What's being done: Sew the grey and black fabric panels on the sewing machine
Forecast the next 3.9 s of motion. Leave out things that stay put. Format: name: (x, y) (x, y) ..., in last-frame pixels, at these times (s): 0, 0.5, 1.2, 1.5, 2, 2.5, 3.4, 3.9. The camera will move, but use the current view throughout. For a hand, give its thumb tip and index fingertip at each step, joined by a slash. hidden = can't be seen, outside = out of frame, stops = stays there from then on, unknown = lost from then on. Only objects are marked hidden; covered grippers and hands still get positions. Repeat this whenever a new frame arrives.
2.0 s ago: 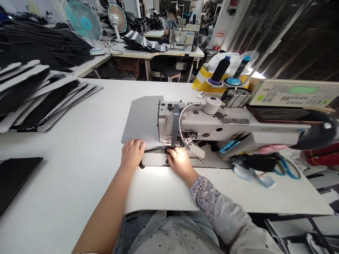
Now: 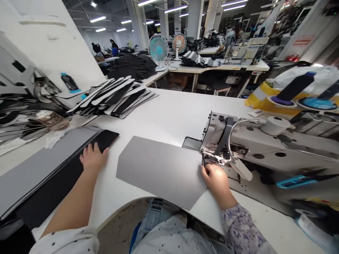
grey fabric panel: (162, 169) (161, 170) (154, 173) (156, 173) (157, 175) (158, 172) (158, 160) (161, 151)
black fabric panel: (66, 176) (64, 169) (157, 155) (158, 155) (166, 158) (161, 155) (163, 146) (165, 137)
left hand: (108, 148)/(99, 144) (89, 151)/(91, 143) (191, 169)/(200, 163) (200, 182)/(201, 163) (130, 144)/(127, 144) (160, 152)/(160, 144) (199, 161)/(209, 160) (195, 152)/(199, 153)
right hand: (203, 166)/(208, 176) (202, 168)/(207, 176) (205, 165)/(205, 169) (202, 168)/(206, 175) (176, 194)/(172, 186) (175, 195)/(174, 186) (208, 164)/(206, 164) (207, 163)/(204, 160)

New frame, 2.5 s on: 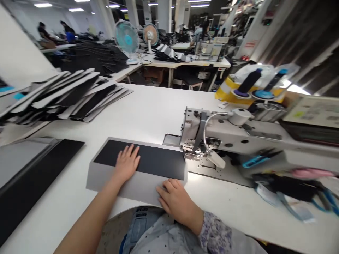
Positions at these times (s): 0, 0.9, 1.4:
grey fabric panel: (139, 179) (138, 167) (140, 155)
black fabric panel: (140, 159) (140, 150) (142, 140)
left hand: (139, 156)/(139, 147) (180, 159)/(189, 155) (176, 150)/(179, 151)
right hand: (159, 200)/(157, 191) (189, 160)/(187, 160) (188, 159)/(185, 156)

